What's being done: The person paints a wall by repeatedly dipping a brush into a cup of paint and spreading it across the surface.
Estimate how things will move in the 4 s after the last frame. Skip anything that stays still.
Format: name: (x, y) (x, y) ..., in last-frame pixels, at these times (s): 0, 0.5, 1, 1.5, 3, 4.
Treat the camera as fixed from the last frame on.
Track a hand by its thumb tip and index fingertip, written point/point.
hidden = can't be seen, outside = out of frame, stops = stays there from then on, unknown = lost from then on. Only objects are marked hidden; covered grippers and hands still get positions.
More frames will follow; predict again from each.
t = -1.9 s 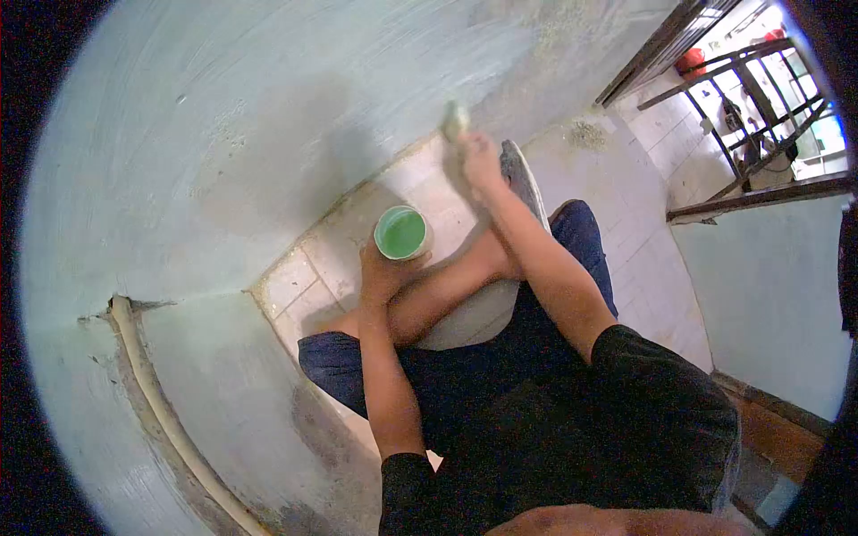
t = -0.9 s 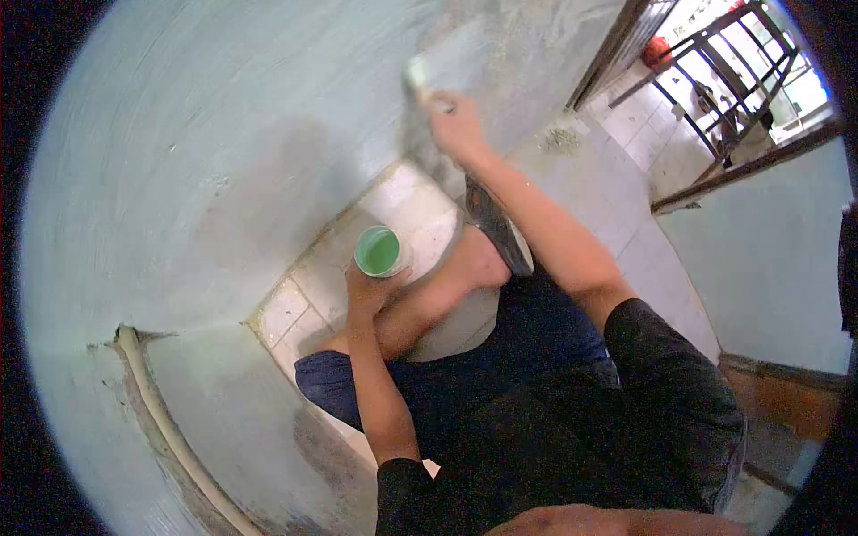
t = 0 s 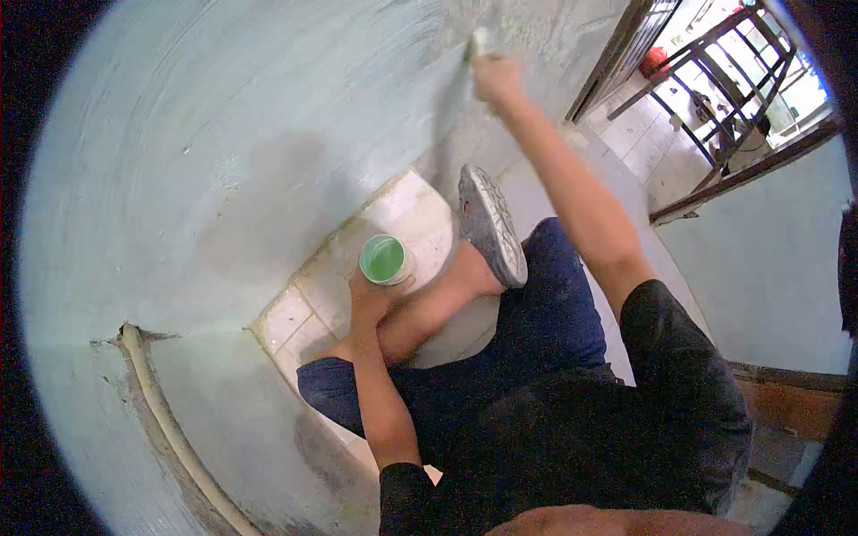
paintbrush with red-tipped handle: (480, 50) (468, 49) (505, 86) (410, 93) (422, 83) (520, 7)
right hand: (470, 59)/(472, 64) (460, 59)/(460, 64) (502, 100)/(507, 98) (417, 109)/(420, 97) (414, 100)/(422, 103) (505, 22)/(509, 36)

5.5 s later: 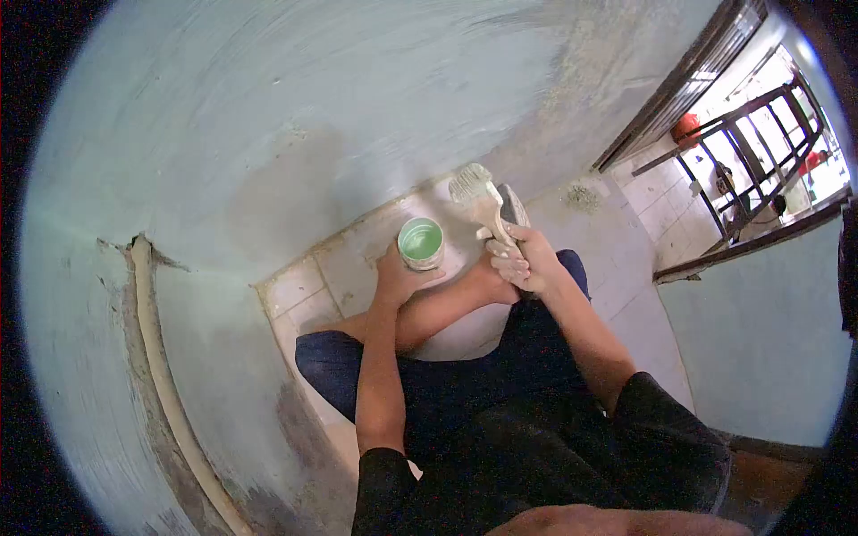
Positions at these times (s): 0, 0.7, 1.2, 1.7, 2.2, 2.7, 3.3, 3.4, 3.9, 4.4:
plastic cup of green paint: (421, 244) (414, 242) (381, 235) (403, 242) (403, 247) (411, 251) (412, 252) (411, 253) (414, 255) (419, 258)
paintbrush with red-tipped handle: (485, 210) (476, 230) (468, 228) (478, 228) (442, 260) (420, 260) (414, 258) (413, 259) (418, 261) (425, 260)
left hand: (443, 272)/(407, 233) (429, 259)/(399, 228) (404, 247)/(368, 227) (417, 258)/(384, 227) (422, 258)/(390, 229) (424, 256)/(397, 230) (425, 255)/(395, 228) (424, 255)/(395, 229) (424, 257)/(397, 230) (427, 258)/(402, 231)
right hand: (502, 223)/(483, 235) (491, 241)/(486, 253) (485, 243)/(483, 245) (507, 235)/(514, 227) (468, 272)/(470, 258) (430, 275)/(430, 266) (421, 262)/(427, 252) (422, 264)/(428, 254) (422, 264)/(428, 256) (434, 265)/(438, 255)

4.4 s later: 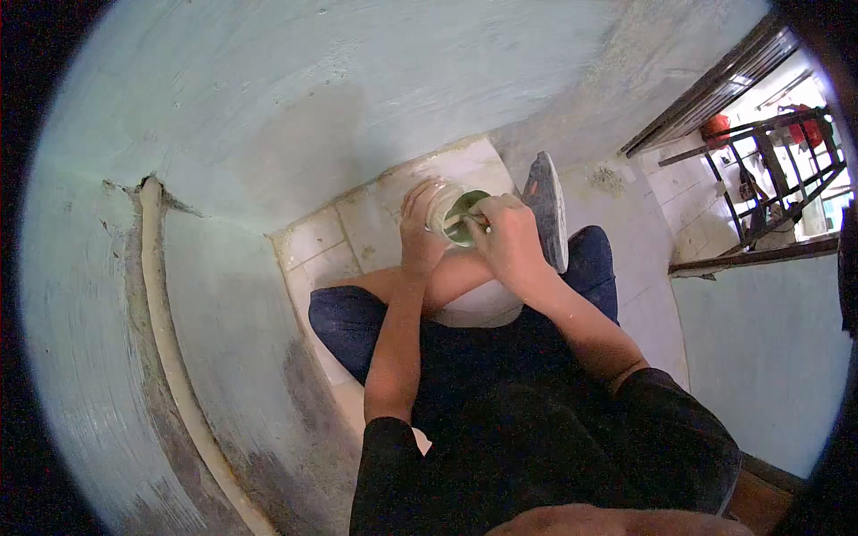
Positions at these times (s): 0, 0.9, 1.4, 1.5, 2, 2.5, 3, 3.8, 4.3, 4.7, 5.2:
plastic cup of green paint: (454, 214) (466, 210) (459, 204) (458, 203) (459, 204) (455, 203) (451, 200) stops
paintbrush with red-tipped handle: (464, 216) (483, 211) (478, 208) (476, 208) (479, 210) (480, 209) (501, 188) (499, 189) (499, 187) (492, 187) (490, 185)
left hand: (462, 216)/(440, 184) (471, 232)/(455, 189) (467, 229)/(443, 184) (466, 229)/(441, 185) (467, 230)/(441, 186) (463, 229)/(436, 185) (460, 224)/(431, 183) stops
right hand: (472, 222)/(478, 212) (495, 213)/(507, 207) (487, 228)/(493, 215) (485, 228)/(491, 216) (487, 227)/(492, 216) (492, 225)/(498, 216) (535, 191)/(537, 192) (538, 207)/(534, 195) (532, 210)/(526, 193) (529, 213)/(521, 195) (528, 214)/(518, 195)

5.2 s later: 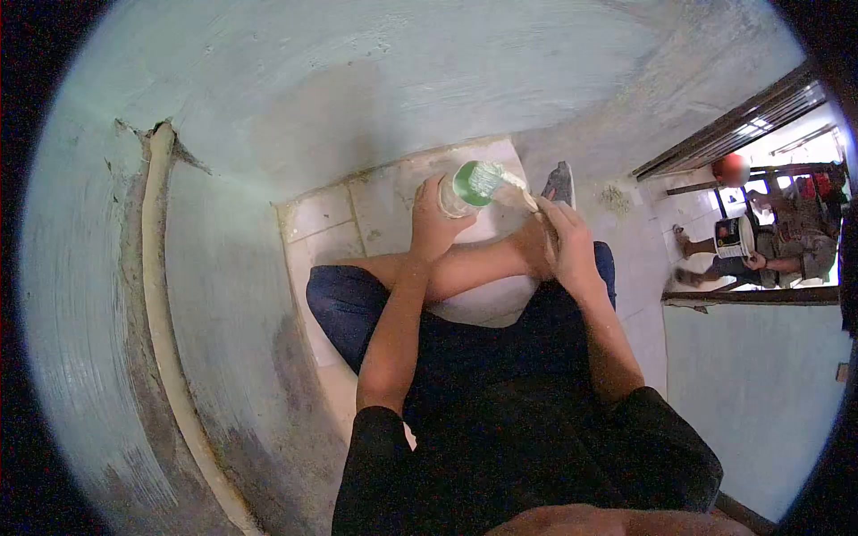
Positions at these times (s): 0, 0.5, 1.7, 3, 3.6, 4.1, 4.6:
paintbrush with red-tipped handle: (513, 185) (510, 183) (513, 187) (507, 203) (501, 207) (513, 203) (540, 177)
left hand: (473, 215)/(445, 174) (472, 212)/(442, 171) (470, 211)/(442, 171) (484, 222)/(463, 189) stops
right hand: (547, 219)/(540, 199) (546, 219)/(539, 194) (544, 220)/(537, 196) (526, 218)/(513, 217) (519, 216)/(512, 228) (528, 216)/(509, 216) (555, 189)/(539, 196)

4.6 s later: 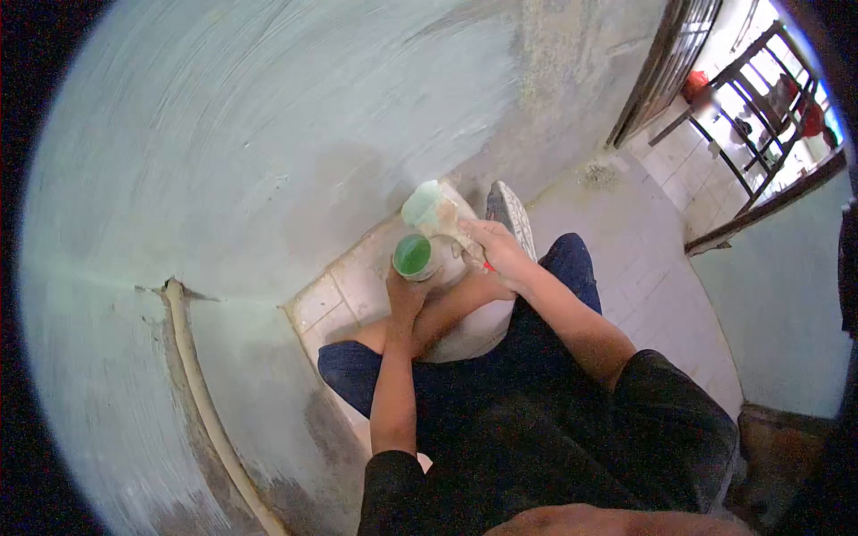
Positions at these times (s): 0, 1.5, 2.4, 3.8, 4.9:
plastic cup of green paint: (416, 257) (422, 239) stops
paintbrush with red-tipped handle: (446, 220) (501, 6) (480, 23) outside outside
left hand: (441, 270)/(412, 246) (448, 245)/(415, 232) stops
right hand: (464, 223)/(453, 236) (512, 11)/(534, 15) (491, 24)/(512, 25) outside outside

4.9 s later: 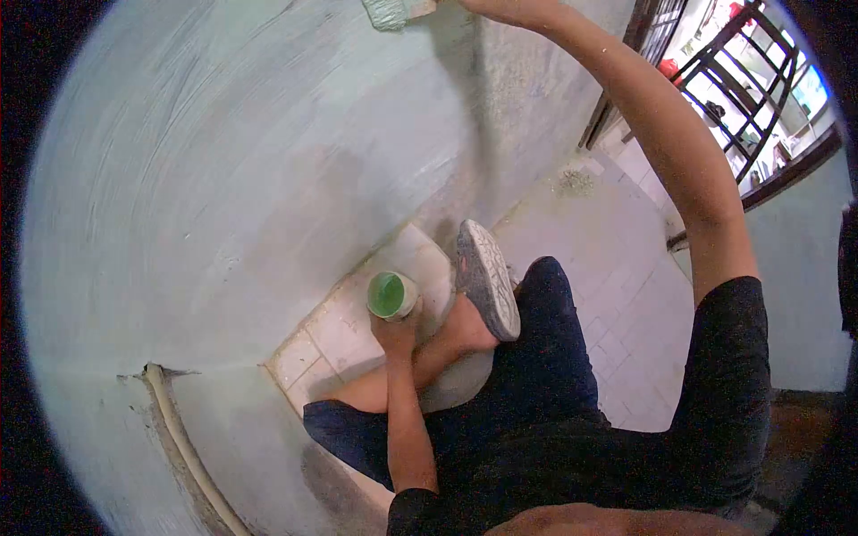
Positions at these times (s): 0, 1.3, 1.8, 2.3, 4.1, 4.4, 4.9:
paintbrush with red-tipped handle: (406, 9) outside outside outside outside outside outside
right hand: outside outside (422, 17)/(435, 13) (538, 9)/(538, 10) outside (323, 10)/(337, 17) outside

